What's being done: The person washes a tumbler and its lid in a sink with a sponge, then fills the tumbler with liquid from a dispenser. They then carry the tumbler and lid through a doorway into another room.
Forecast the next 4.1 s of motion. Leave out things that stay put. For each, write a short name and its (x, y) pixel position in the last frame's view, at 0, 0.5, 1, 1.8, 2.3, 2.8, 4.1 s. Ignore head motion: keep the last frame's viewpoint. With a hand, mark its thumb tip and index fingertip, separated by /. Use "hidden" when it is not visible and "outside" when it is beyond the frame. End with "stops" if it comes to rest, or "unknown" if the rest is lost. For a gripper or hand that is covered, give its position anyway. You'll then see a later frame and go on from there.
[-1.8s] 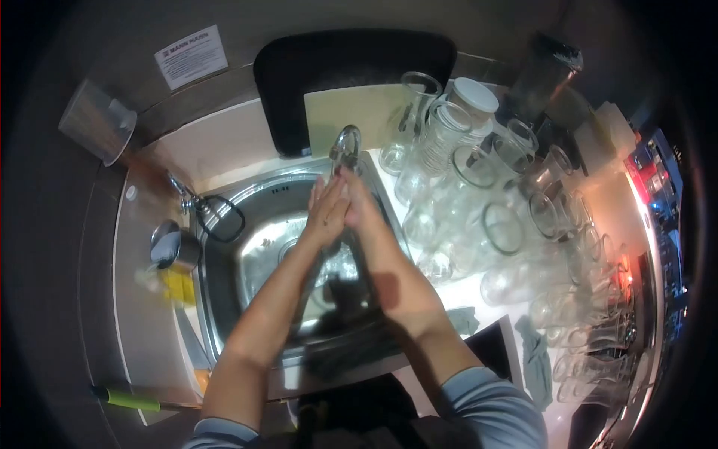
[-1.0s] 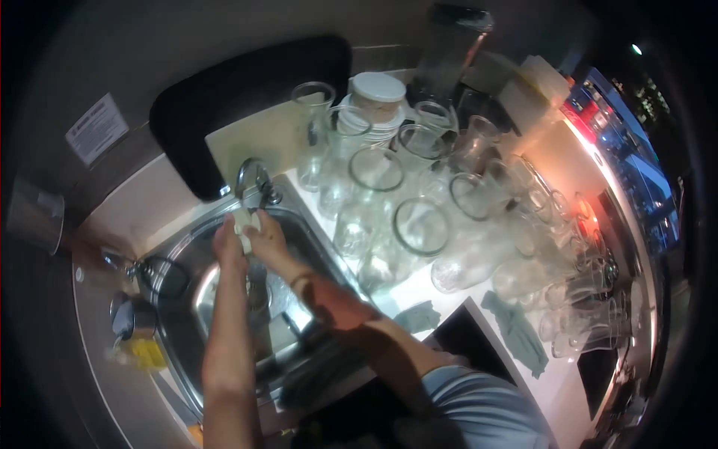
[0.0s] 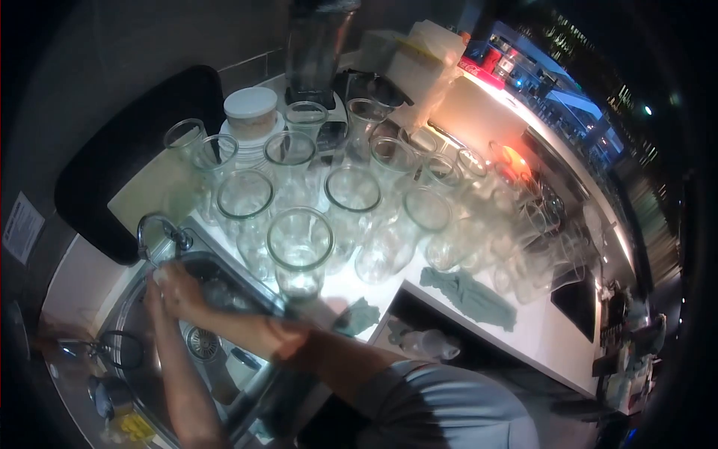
cream steel tumbler: (241, 368) (241, 368) hidden hidden (227, 374) (187, 315) (158, 302)
round cream tumbler lid: (160, 275) (169, 270) (174, 268) (167, 285) (243, 307) (341, 323) (350, 307)
left hand: (156, 271)/(161, 269) (157, 269)/(152, 267) (154, 269)/(163, 264) (166, 294)/(166, 286) (247, 376)/(233, 342) (178, 281)/(171, 270) (148, 284)/(142, 274)
right hand: (165, 273)/(168, 258) (173, 252)/(174, 258) (178, 255)/(179, 250) (162, 287)/(159, 275) (197, 329)/(183, 321) (344, 318)/(347, 309) (159, 294)/(168, 267)

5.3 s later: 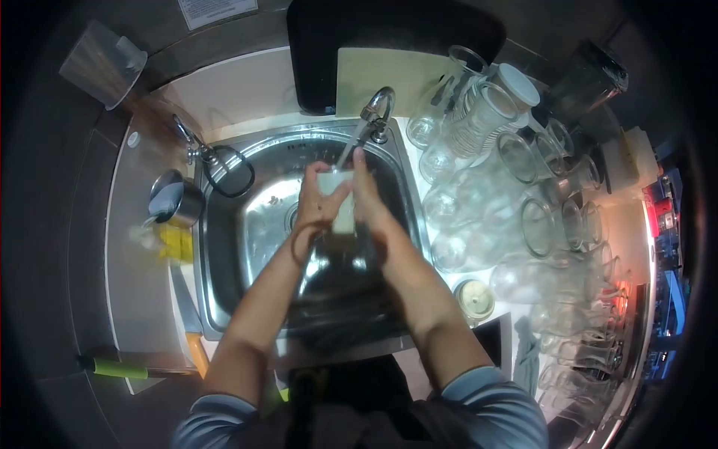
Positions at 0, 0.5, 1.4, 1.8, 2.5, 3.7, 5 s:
cream steel tumbler: (339, 202) (337, 209) (332, 226) (336, 217) (325, 223) (319, 202) (285, 234)
chrome faucet handle: (379, 134) (379, 134) (379, 134) (379, 134) (379, 134) (379, 134) (367, 118)
left hand: (345, 181)/(321, 165) (332, 180)/(325, 184) (336, 196)/(326, 200) (332, 202)/(322, 205) (341, 200)/(336, 199) (326, 221)/(303, 176) (268, 211)/(294, 220)
right hand: (350, 159)/(339, 166) (333, 232)/(339, 189) (319, 225)/(323, 195) (324, 225)/(333, 193) (314, 237)/(329, 203) (312, 173)/(320, 183) (352, 118)/(367, 98)

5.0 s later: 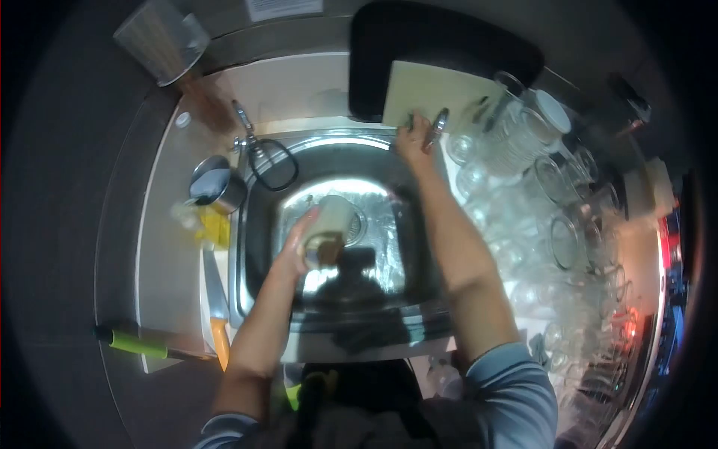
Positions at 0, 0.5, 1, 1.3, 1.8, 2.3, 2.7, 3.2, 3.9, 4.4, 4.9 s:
cream steel tumbler: (328, 231) (323, 231) (314, 242) (306, 233) (371, 222) (402, 131) (333, 208) (426, 314) outside (497, 422) outside
round cream tumbler lid: (496, 312) (496, 312) (498, 311) (474, 291) (499, 336) (516, 379) (515, 395) outside outside outside outside
chrome faucet handle: (413, 130) (423, 146) stops
left hand: (314, 207)/(336, 219) (310, 219)/(341, 226) (301, 233)/(337, 236) (306, 228)/(326, 226) (378, 205)/(367, 186) (416, 137)/(391, 94) (326, 184)/(341, 187) (424, 310)/(424, 287) outside/(532, 431) (403, 127)/(408, 127) (416, 108)/(416, 112)
right hand: (400, 129)/(415, 111) (377, 228)/(378, 215) (497, 337)/(498, 327) (493, 316)/(488, 307) (514, 359)/(516, 346) (520, 397)/(523, 389) (519, 411)/(521, 405) outside outside (499, 440)/(503, 439) outside

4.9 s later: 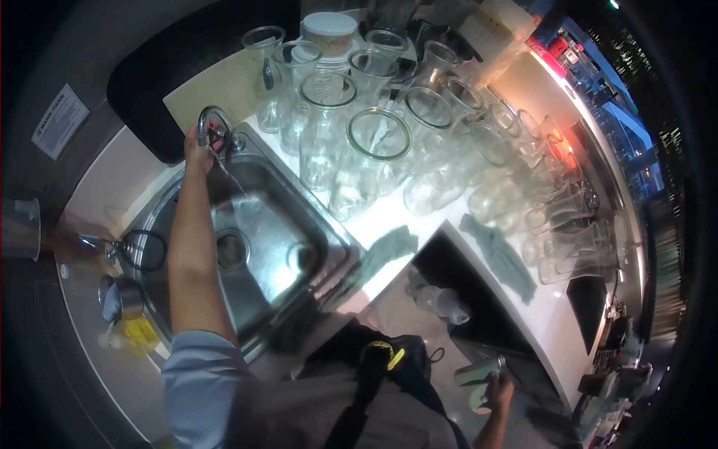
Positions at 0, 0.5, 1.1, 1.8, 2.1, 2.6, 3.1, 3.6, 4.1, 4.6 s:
cream steel tumbler: (480, 372) (473, 374) (478, 389) (550, 410) (554, 412) (560, 444) outside (575, 447) (597, 426) (611, 418)
round cream tumbler lid: (481, 398) (474, 401) hidden hidden (542, 439) outside outside outside outside (594, 429)
left hand: (206, 119)/(210, 122) (211, 117)/(217, 121) (223, 143)/(225, 137) (527, 414)/(548, 394) (540, 418)/(554, 404) (554, 444)/(561, 440) outside outside/(575, 444) (592, 430)/(596, 422) (607, 419)/(613, 411)
right hand: (494, 374)/(497, 375) (486, 378)/(488, 382) (484, 393)/(484, 396) (543, 423)/(541, 422) (552, 433)/(554, 429) outside outside outside outside (600, 423)/(602, 419)

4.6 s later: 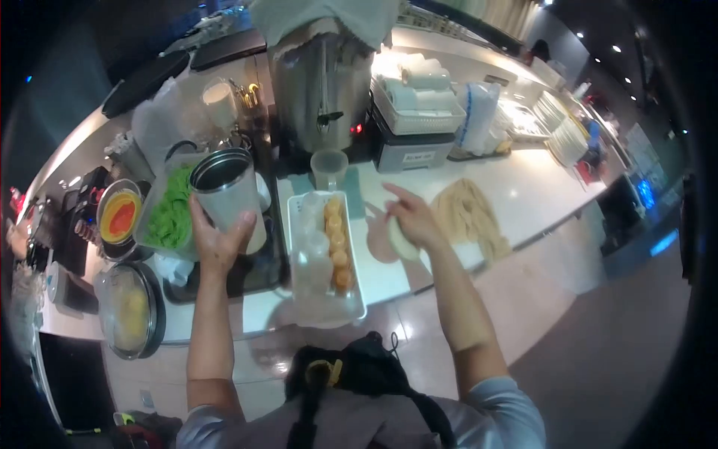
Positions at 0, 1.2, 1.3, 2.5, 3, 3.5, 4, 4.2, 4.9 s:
cream steel tumbler: (230, 200) (308, 159) (314, 162) (323, 163) stops
round cream tumbler lid: (403, 238) (441, 241) (439, 242) (480, 239) (480, 241) (481, 242) (469, 212) (467, 218) (464, 220)
clear plastic measuring cup: (329, 171) (414, 204) stops
left hand: (250, 215)/(213, 186) (316, 178)/(299, 144) (316, 185)/(298, 146) (340, 117)/(333, 111) (330, 99)/(321, 106) (322, 98)/(317, 101) (330, 97)/(322, 104) (330, 97)/(323, 105) (335, 106)/(326, 106)
right hand: (387, 206)/(383, 191) (432, 210)/(429, 203) (432, 210)/(428, 200) (482, 209)/(476, 210) (485, 211)/(477, 208) (488, 212)/(480, 210) (466, 194)/(461, 198) stops

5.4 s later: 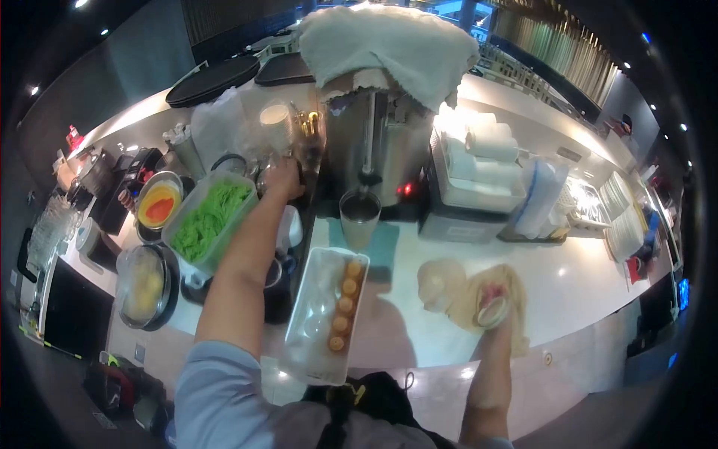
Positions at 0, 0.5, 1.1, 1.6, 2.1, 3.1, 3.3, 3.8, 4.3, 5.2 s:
round cream tumbler lid: (492, 311) (492, 314) (491, 314) (491, 313) (491, 315) (495, 311) (494, 309) (499, 310) (486, 335) (434, 426)
steel kettle with black handle: (273, 176) (282, 182) (286, 170) (284, 161) (284, 172) stops
plastic tub of green vegetables: (210, 220) (210, 220) (210, 220) (210, 220) (210, 220) (209, 226) (203, 228) (61, 242) (77, 282) (77, 273)
left hand: (298, 176)/(290, 167) (302, 172)/(295, 160) (274, 142)/(266, 140) (269, 131)/(268, 131) (272, 154)/(270, 151) (172, 226)/(177, 228) (173, 236)/(176, 235) (54, 271)/(59, 267) (76, 299)/(76, 302) (204, 162)/(204, 151)
right hand: (504, 285)/(495, 285) (503, 287)/(493, 286) (503, 286)/(494, 285) (504, 286)/(495, 284) (503, 286)/(494, 285) (502, 284)/(492, 284) (503, 283)/(495, 283) (514, 287)/(501, 285) (498, 325)/(492, 314) (465, 415)/(456, 412)

